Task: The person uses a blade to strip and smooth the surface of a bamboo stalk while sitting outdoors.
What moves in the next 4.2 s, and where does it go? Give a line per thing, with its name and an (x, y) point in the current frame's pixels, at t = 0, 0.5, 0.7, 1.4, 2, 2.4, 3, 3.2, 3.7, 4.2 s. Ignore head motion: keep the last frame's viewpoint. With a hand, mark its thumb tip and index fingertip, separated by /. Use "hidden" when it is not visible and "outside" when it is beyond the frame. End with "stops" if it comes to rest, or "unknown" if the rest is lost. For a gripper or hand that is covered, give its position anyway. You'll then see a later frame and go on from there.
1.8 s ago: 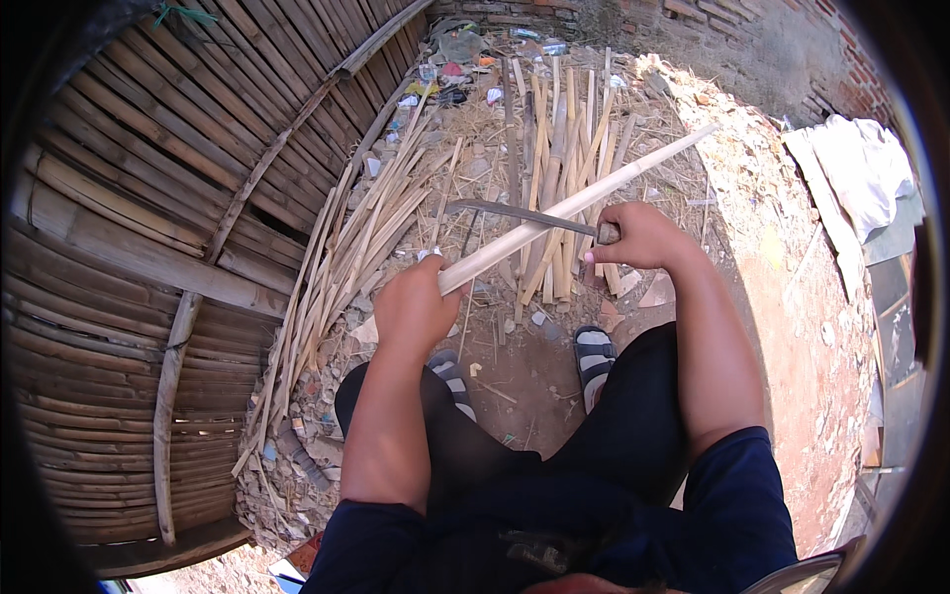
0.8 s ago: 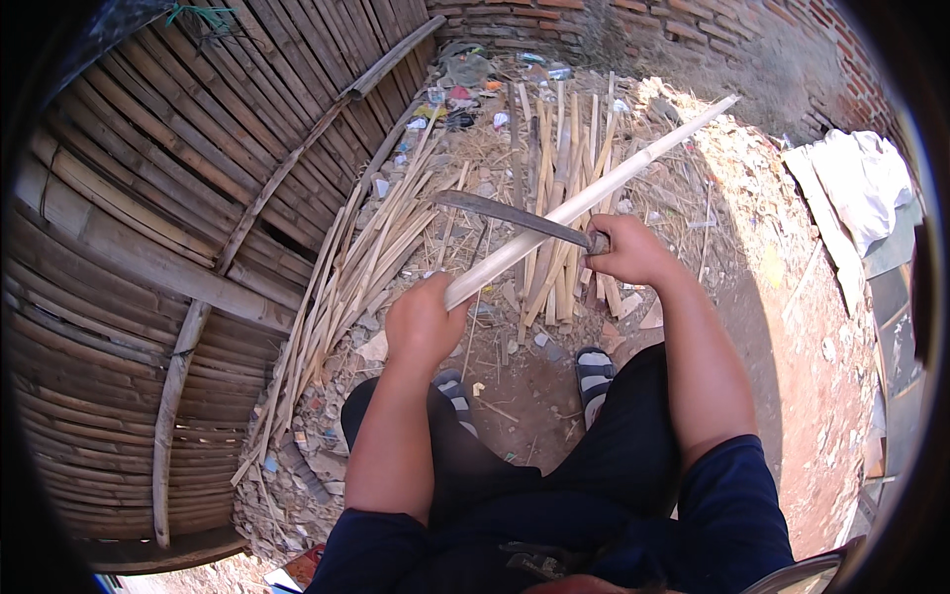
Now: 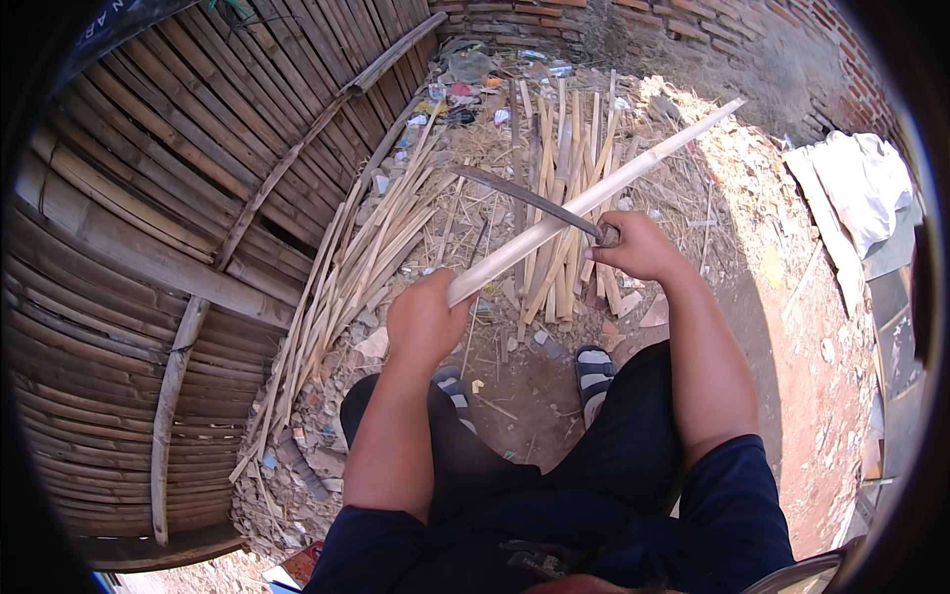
dark steel machete: (539, 202) (510, 247) (556, 191) (565, 178) (538, 205) (514, 235) (545, 197) (528, 215) (518, 228) (517, 232)
right hand: (588, 258)/(601, 240) (573, 278)/(583, 256) (592, 251)/(605, 236) (599, 243)/(612, 227) (589, 260)/(599, 239) (572, 276)/(586, 254) (590, 255)/(602, 237) (582, 264)/(593, 242) (577, 274)/(587, 249) (575, 276)/(584, 251)

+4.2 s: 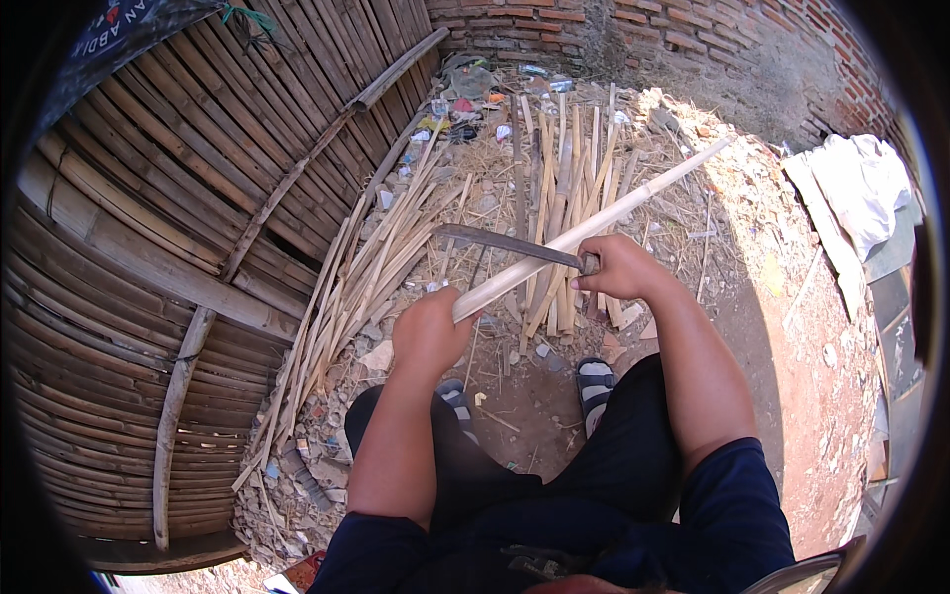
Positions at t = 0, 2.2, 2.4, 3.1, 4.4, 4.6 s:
dark steel machete: (520, 247) (515, 261) (513, 262) (512, 267) (509, 262) (516, 251)

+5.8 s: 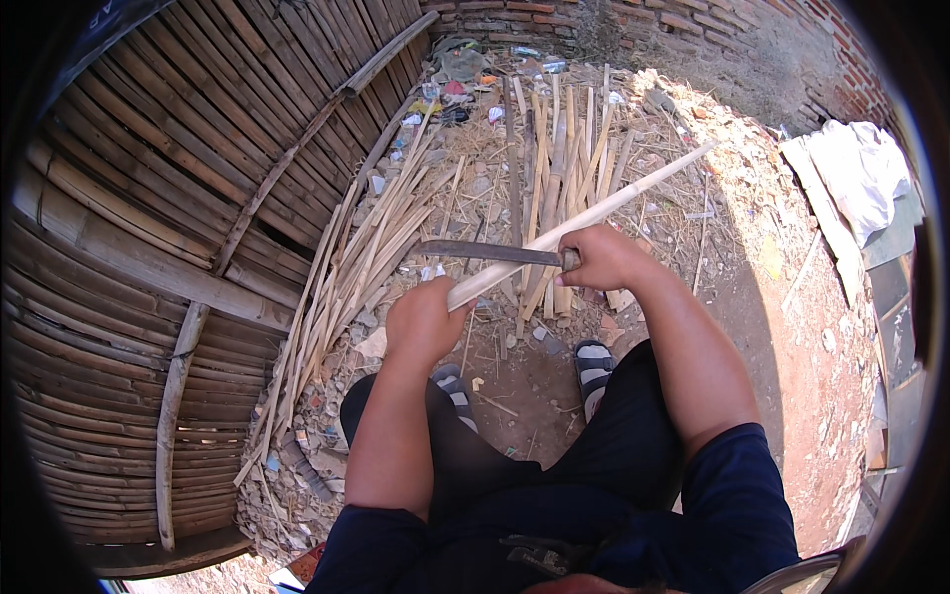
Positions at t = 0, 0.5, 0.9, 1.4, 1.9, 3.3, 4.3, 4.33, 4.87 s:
long pale bamboo strip: (570, 227) (570, 228) (570, 230) (569, 234) (570, 234) (573, 215) (573, 213) (573, 212) (568, 203)
dark steel machete: (499, 252) (497, 255) (498, 257) (498, 260) (496, 262) (514, 225) (513, 231) (513, 231) (515, 223)

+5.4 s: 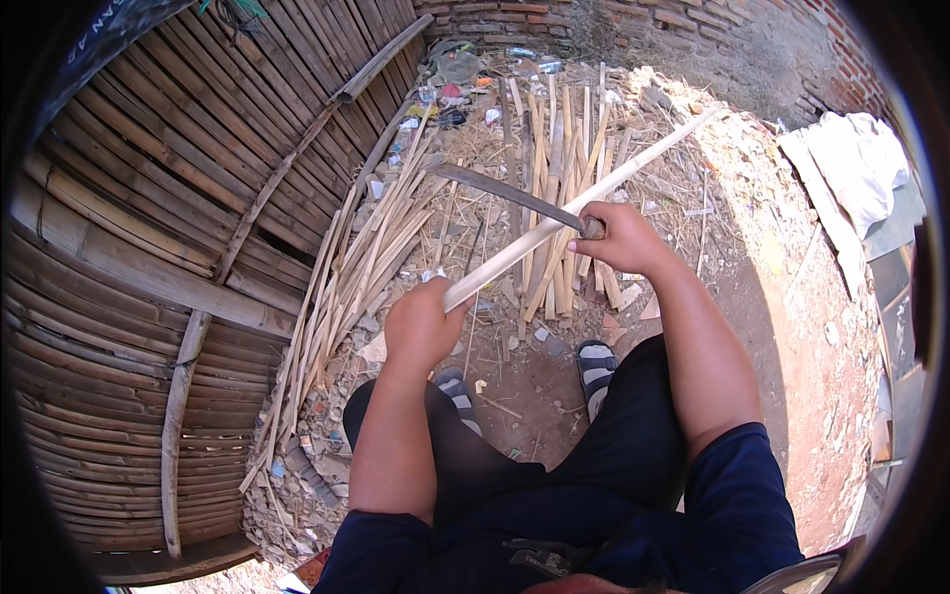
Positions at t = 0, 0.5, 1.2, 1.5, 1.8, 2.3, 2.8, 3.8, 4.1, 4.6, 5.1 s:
dark steel machete: (521, 198) (506, 216) (501, 228) (501, 225) (517, 204) (501, 238) (499, 249) (534, 199) (502, 236) (527, 209) (513, 225)
right hand: (572, 250)/(582, 226) (564, 259)/(572, 231) (560, 266)/(569, 240) (561, 263)/(571, 235) (575, 254)/(585, 233) (572, 273)/(577, 245) (569, 278)/(572, 248) (581, 251)/(594, 229) (568, 274)/(573, 244) (579, 258)/(590, 233) (572, 269)/(580, 242)

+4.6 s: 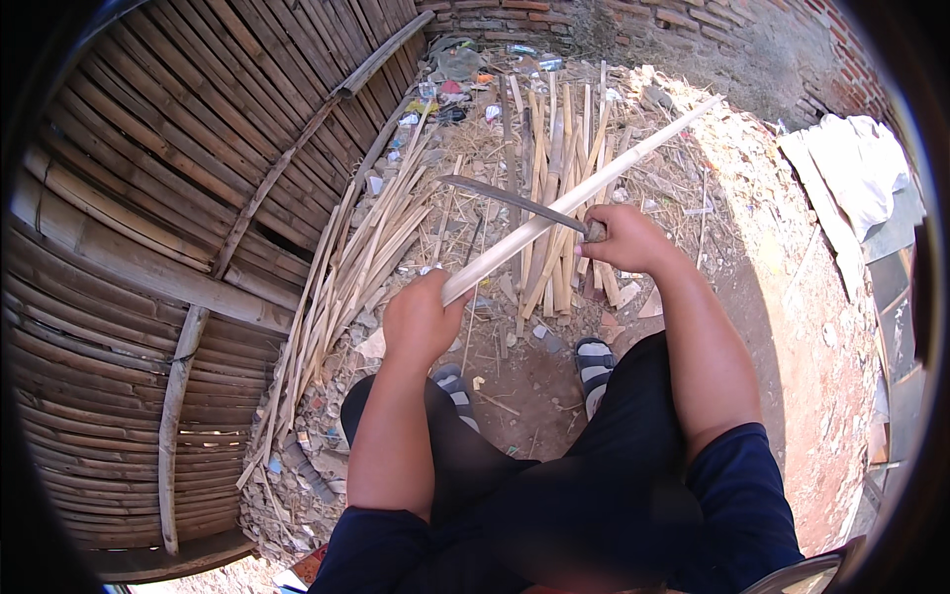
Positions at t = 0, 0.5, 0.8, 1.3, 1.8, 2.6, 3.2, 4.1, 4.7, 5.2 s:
long pale bamboo strip: (568, 202) (571, 204) (570, 207) (570, 209) (569, 217) (564, 232) (563, 235) (571, 219) (570, 198) (571, 197)
dark steel machete: (527, 205) (513, 221) (512, 222) (511, 225) (506, 238) (499, 255) (500, 257) (494, 255) (490, 248) (495, 238)
right hand: (579, 255)/(590, 231) (571, 266)/(580, 240) (573, 265)/(580, 238) (570, 268)/(578, 241) (566, 274)/(571, 245) (559, 284)/(563, 256) (562, 285)/(566, 257) (567, 279)/(574, 253) stops

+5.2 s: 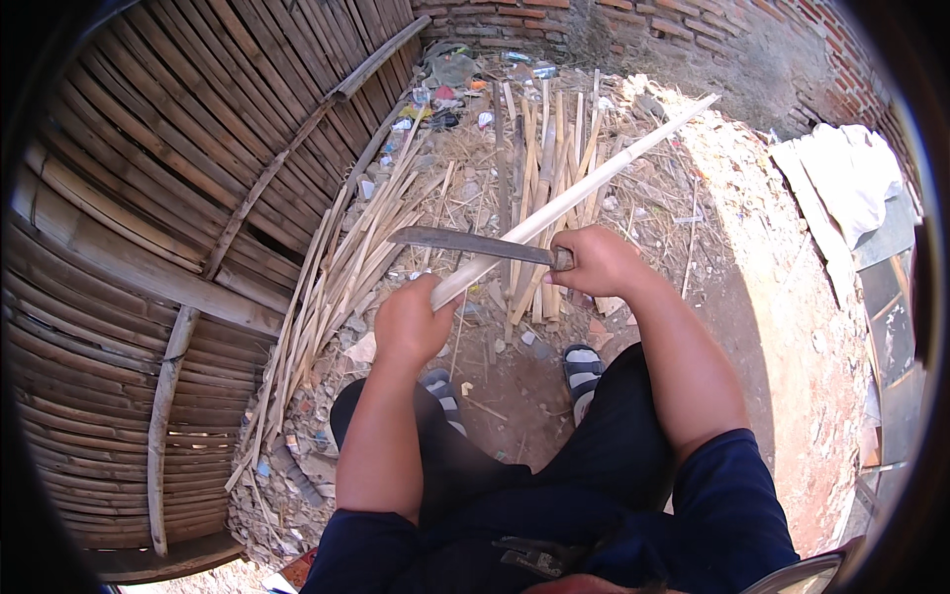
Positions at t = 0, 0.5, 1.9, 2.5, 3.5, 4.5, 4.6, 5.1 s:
long pale bamboo strip: (561, 205) (560, 191) (556, 167) (554, 169) (553, 169) (554, 168) (554, 170) (553, 179)
dark steel machete: (485, 245) (522, 203) (512, 206) (527, 194) (479, 250) (512, 209) (526, 193) (495, 226)
right hand: (554, 281)/(566, 257) (570, 256)/(582, 236) (567, 255)/(576, 234) (572, 248)/(583, 228) (548, 276)/(555, 250) (567, 257)/(576, 234) (573, 250)/(583, 230) (556, 267)/(571, 246)

